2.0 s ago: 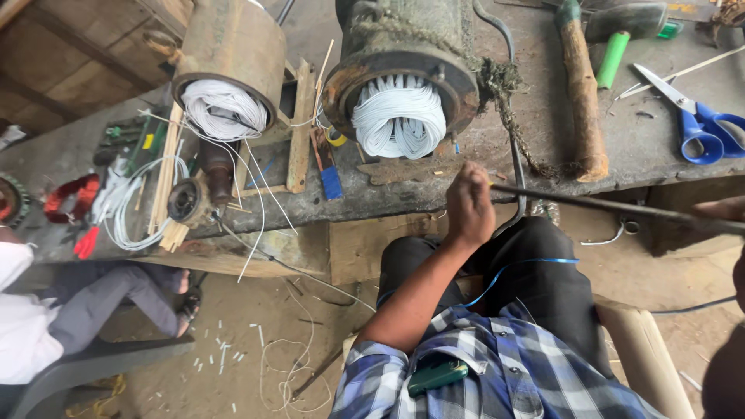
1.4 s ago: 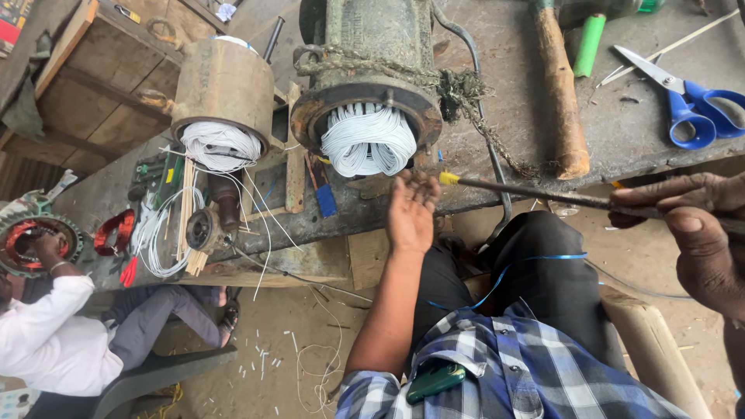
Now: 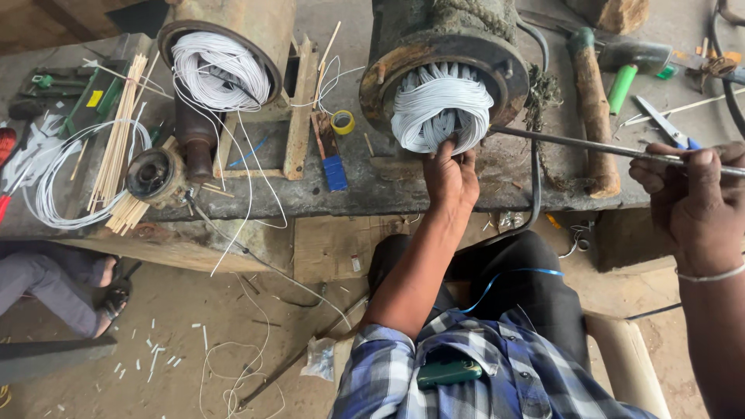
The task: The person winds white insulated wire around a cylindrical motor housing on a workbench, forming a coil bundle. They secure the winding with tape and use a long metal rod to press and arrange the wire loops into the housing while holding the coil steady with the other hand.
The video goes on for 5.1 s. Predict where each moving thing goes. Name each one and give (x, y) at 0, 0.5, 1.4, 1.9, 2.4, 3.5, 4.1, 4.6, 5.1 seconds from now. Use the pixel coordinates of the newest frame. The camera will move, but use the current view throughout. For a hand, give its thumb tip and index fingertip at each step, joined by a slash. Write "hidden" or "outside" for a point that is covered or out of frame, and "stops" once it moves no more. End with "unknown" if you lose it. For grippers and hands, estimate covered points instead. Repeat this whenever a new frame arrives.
long green-handled screwdriver with yellow-taped tip: (634, 154) (634, 117) (615, 205) (614, 205) (585, 262) (570, 258) (594, 245) (565, 253) (552, 245)
left hand: (455, 138)/(440, 126) (454, 141)/(439, 129) (433, 149)/(419, 137) (442, 153)/(445, 141) (358, 113)/(336, 105) (361, 119)/(366, 106) (412, 165)/(407, 155) (439, 165)/(426, 144) (420, 184)/(417, 148)
right hand: (708, 156)/(661, 166) (724, 102)/(680, 116) (632, 206)/(638, 211) (631, 206)/(624, 209) (568, 269)/(550, 256) (585, 257)/(553, 279) (618, 236)/(579, 232) (575, 241)/(546, 221) (559, 232)/(524, 241)

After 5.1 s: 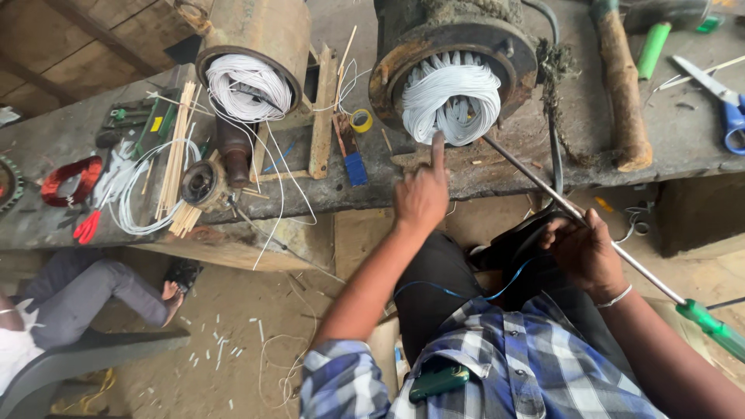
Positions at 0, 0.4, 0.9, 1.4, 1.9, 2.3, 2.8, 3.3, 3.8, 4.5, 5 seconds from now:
long green-handled screwdriver with yellow-taped tip: (588, 225) (590, 241) (579, 215) (580, 219) (566, 217) (570, 220) (582, 229) (593, 239) (608, 191) (599, 203) (613, 204)
short wooden stick: (387, 140) (387, 140) (387, 140) hidden hidden hidden hidden hidden (368, 157) stops
left hand: (440, 171)/(433, 136) (440, 174)/(439, 139) (384, 179)/(382, 175) (382, 134)/(379, 126) (429, 158)/(428, 150) (420, 130)/(418, 129) (423, 113)/(422, 113) (441, 109)/(440, 107) (363, 162)/(367, 153) (423, 133)/(402, 117) (436, 135)/(412, 111)
right hand: (594, 211)/(557, 223) (585, 219)/(550, 214) (598, 209)/(560, 209) (592, 210)/(556, 210) (581, 211)/(547, 207) (575, 209)/(540, 203) (568, 219)/(544, 196) (566, 220)/(541, 180) (588, 182)/(562, 172) (579, 166)/(550, 165) (583, 156)/(562, 162)

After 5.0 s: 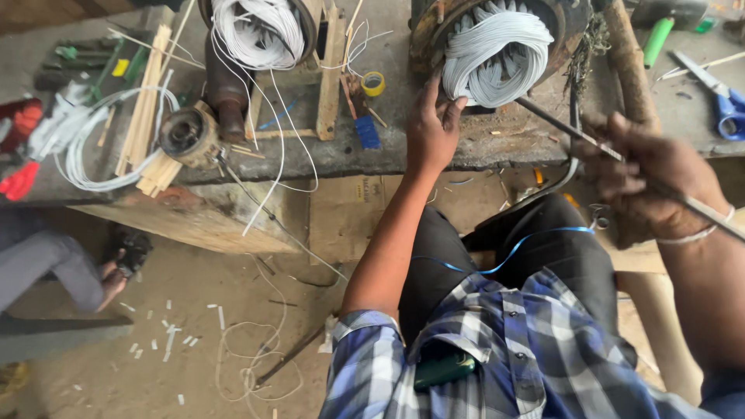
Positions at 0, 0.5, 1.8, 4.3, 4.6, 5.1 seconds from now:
long green-handled screwdriver with yellow-taped tip: (634, 171) (617, 223) (421, 228) (433, 226) (396, 211) (394, 238)
dark flanged motor housing with white wire coils: (498, 26) (498, 26) (498, 26) (478, 34) (493, 21) (479, 28)
left hand: (462, 98)/(440, 71) (622, 311)/(620, 279) (412, 247)/(413, 269) (430, 232)/(435, 251) (399, 221)/(391, 222) (397, 238)/(394, 254)
right hand: (610, 124)/(587, 131) (572, 154)/(568, 154) (436, 174)/(434, 171) (495, 10)/(482, 20) (488, 3)/(497, 4) (475, 10)/(482, 27)

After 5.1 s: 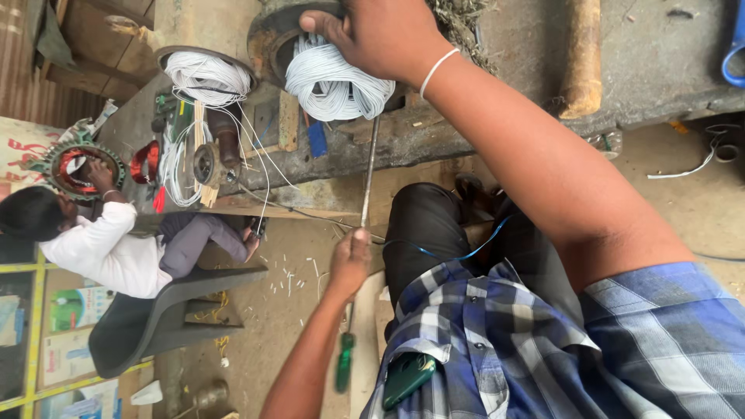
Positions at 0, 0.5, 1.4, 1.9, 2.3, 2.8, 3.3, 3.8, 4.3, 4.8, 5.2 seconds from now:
long green-handled screwdriver with yellow-taped tip: (363, 227) (361, 252) (666, 174) (720, 193) (665, 182) (628, 200) (631, 171) (612, 153) (521, 218) (576, 181) (557, 193)
left hand: (361, 230)/(368, 240) (362, 263)/(359, 264) (405, 136)/(421, 120) (411, 88)/(414, 65) (400, 90)/(397, 75) (398, 86)/(401, 75) (403, 95)/(398, 85) (399, 96)/(389, 89) (395, 100)/(399, 94) (430, 122)/(437, 104) (394, 124)/(389, 112)
right hand: (317, 22)/(348, 23) (371, 52)/(388, 8) (685, 245)/(679, 238) outside (692, 227)/(712, 231) (656, 248)/(675, 250) (655, 209)/(670, 198) (632, 179)/(643, 176) (535, 245)/(540, 271) (587, 205)/(600, 216) (567, 221)/(580, 249)

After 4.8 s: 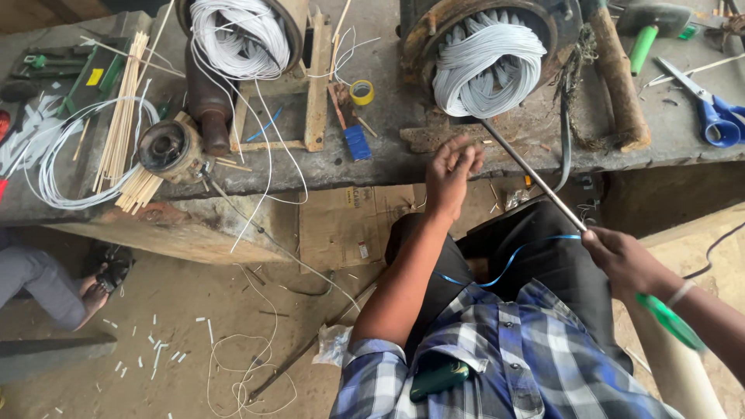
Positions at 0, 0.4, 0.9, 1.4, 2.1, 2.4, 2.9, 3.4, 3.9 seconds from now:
long green-handled screwdriver with yellow-taped tip: (570, 216) (564, 223) (562, 243) (564, 245) (565, 261) (601, 272) (559, 266) (548, 276) (408, 257)
dark flanged motor housing with white wire coils: (489, 29) (489, 29) (489, 29) (479, 43) (503, 50) (506, 68) (502, 76) (495, 89) (495, 89)
left hand: (470, 151)/(468, 140) (459, 141)/(449, 132) (408, 3)/outside (408, 68)/(383, 49) (460, 143)/(422, 116) (455, 133)/(436, 108) outside outside (372, 388)/(370, 333)
right hand: (586, 234)/(586, 245) (575, 246)/(586, 269) (579, 259)/(590, 289) (577, 252)/(575, 271) (585, 290)/(593, 313) (601, 286)/(599, 305) (564, 263)/(572, 294) (547, 221)/(551, 248) (400, 253)/(395, 260)

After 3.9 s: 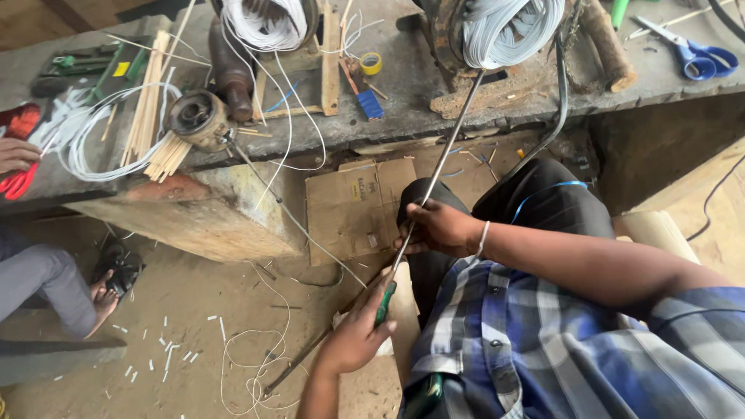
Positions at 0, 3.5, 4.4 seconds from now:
long green-handled screwdriver with yellow-taped tip: (424, 203) (398, 242) (419, 186)
left hand: (399, 320)/(393, 269) (345, 387)/(340, 370) (360, 294)/(357, 295)

